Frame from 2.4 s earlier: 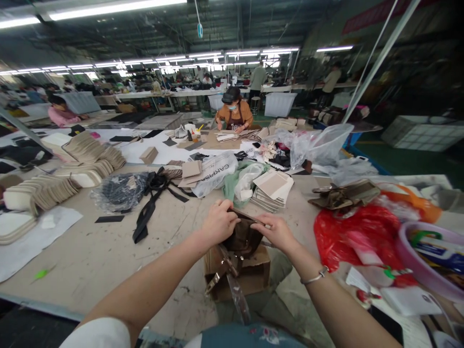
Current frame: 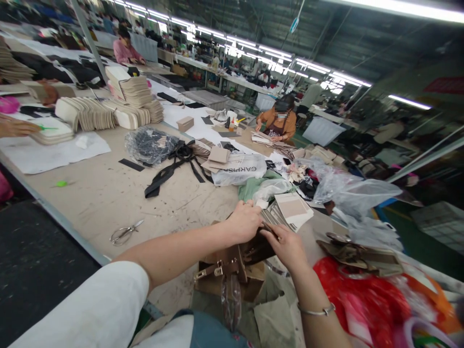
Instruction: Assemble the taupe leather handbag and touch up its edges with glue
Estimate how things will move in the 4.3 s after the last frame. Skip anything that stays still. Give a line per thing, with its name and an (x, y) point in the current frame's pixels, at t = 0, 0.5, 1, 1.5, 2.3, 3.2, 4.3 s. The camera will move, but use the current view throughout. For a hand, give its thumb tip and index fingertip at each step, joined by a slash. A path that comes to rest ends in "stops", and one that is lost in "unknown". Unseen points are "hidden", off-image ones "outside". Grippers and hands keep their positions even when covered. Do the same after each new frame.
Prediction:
left hand: (263, 225)/(256, 225) (251, 229)/(251, 218) (250, 237)/(245, 228) (245, 238)/(244, 227) (254, 218)/(248, 219) (254, 216)/(249, 218) (232, 218)/(244, 216)
right hand: (264, 231)/(263, 225) (266, 230)/(267, 240) (266, 231)/(268, 243) (264, 232)/(266, 242) (265, 232)/(268, 243) (259, 229)/(261, 232) (256, 225)/(259, 231)

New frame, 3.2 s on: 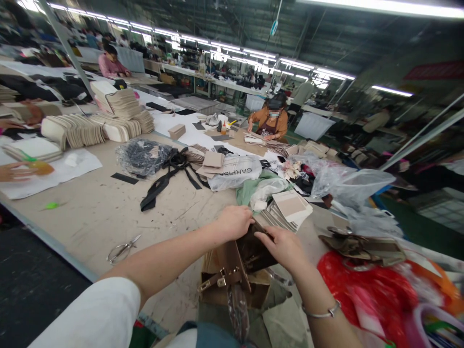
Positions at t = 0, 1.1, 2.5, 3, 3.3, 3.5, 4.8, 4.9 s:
taupe leather handbag: (240, 263) (238, 261) hidden hidden hidden (237, 233) (244, 268) (245, 267)
left hand: (253, 221)/(248, 222) (230, 225)/(242, 222) (238, 223)/(241, 225) unknown

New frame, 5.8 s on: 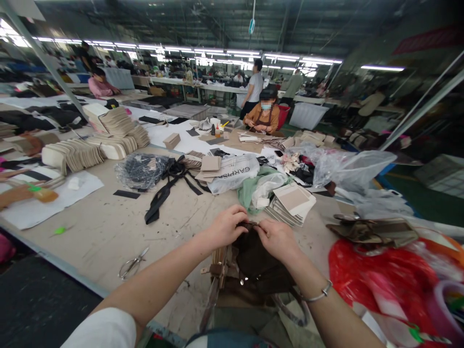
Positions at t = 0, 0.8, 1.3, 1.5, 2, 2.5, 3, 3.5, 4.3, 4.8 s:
left hand: (245, 229)/(247, 225) (243, 223)/(246, 225) (244, 232)/(248, 213) (244, 230)/(247, 227) (243, 225)/(245, 227) (243, 225)/(247, 227) (241, 225)/(245, 222) (242, 220)/(244, 222) (243, 219)/(246, 222) (249, 224)/(254, 223)
right hand: (257, 227)/(259, 232) (253, 229)/(257, 233) (253, 227)/(250, 226) (254, 228)/(253, 229) (251, 225)/(253, 230) (249, 234)/(248, 224) (252, 225)/(254, 229) (251, 224)/(253, 226) (254, 221)/(255, 226) (259, 236)/(253, 224)

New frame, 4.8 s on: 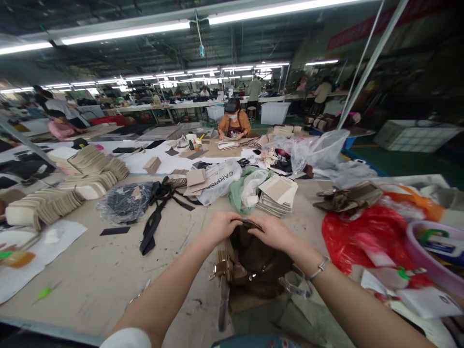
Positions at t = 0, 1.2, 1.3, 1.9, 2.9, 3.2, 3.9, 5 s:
taupe leather handbag: (252, 266) (248, 271) (247, 271) (251, 268) (251, 277) (255, 288) (260, 287) (256, 262)
left hand: (240, 223)/(245, 221) (233, 230)/(231, 227) (232, 234)/(230, 227) (210, 267)/(211, 265) (244, 261)/(245, 251) (223, 227)/(230, 219) (222, 240)/(231, 223) (222, 254)/(201, 232)
right hand: (251, 230)/(244, 222) (258, 236)/(264, 244) (257, 236)/(263, 243) (260, 239)/(263, 241) (263, 267)/(251, 245) (267, 290)/(260, 245) (261, 242)/(254, 220) (213, 247)/(210, 248)

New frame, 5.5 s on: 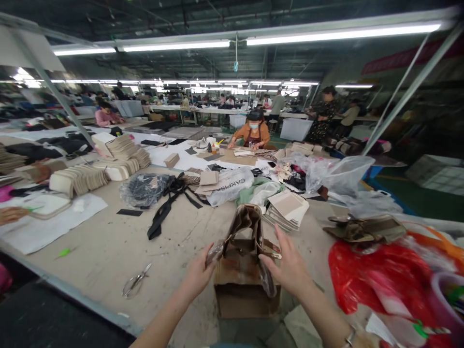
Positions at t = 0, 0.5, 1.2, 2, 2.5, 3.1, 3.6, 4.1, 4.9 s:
taupe leather handbag: (245, 261) (241, 265) (242, 275) (244, 271) (247, 265) (244, 270) (243, 270) (244, 268) (247, 266)
left hand: (217, 261)/(214, 245) (230, 244)/(231, 234) (230, 247)/(232, 236) (225, 239)/(227, 230) (224, 239)/(228, 229) (225, 239)/(229, 231) (223, 236)/(228, 231) (225, 233)/(228, 232) (225, 231)/(227, 234)
right hand: (265, 253)/(276, 226) (256, 259)/(259, 231) (246, 247)/(235, 236) (239, 239)/(233, 233) (235, 236)/(232, 241) (233, 233)/(236, 238) (233, 229)/(236, 232) (233, 226)/(236, 230) (243, 226)/(245, 228)

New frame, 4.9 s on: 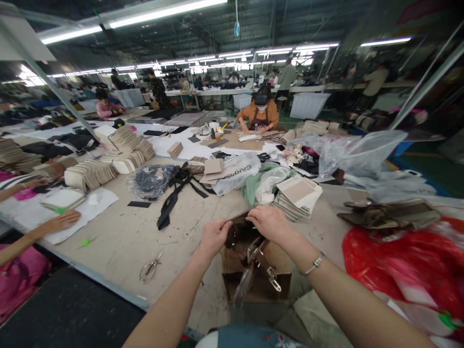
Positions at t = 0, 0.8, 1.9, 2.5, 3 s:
left hand: (229, 223)/(232, 226) (230, 223)/(231, 229) (237, 216)/(234, 223) (238, 217)/(234, 225) (242, 228)/(241, 222)
right hand: (248, 218)/(251, 220) (247, 213)/(253, 217) (256, 214)/(261, 217) (254, 210)/(255, 207) (255, 209)/(259, 211)

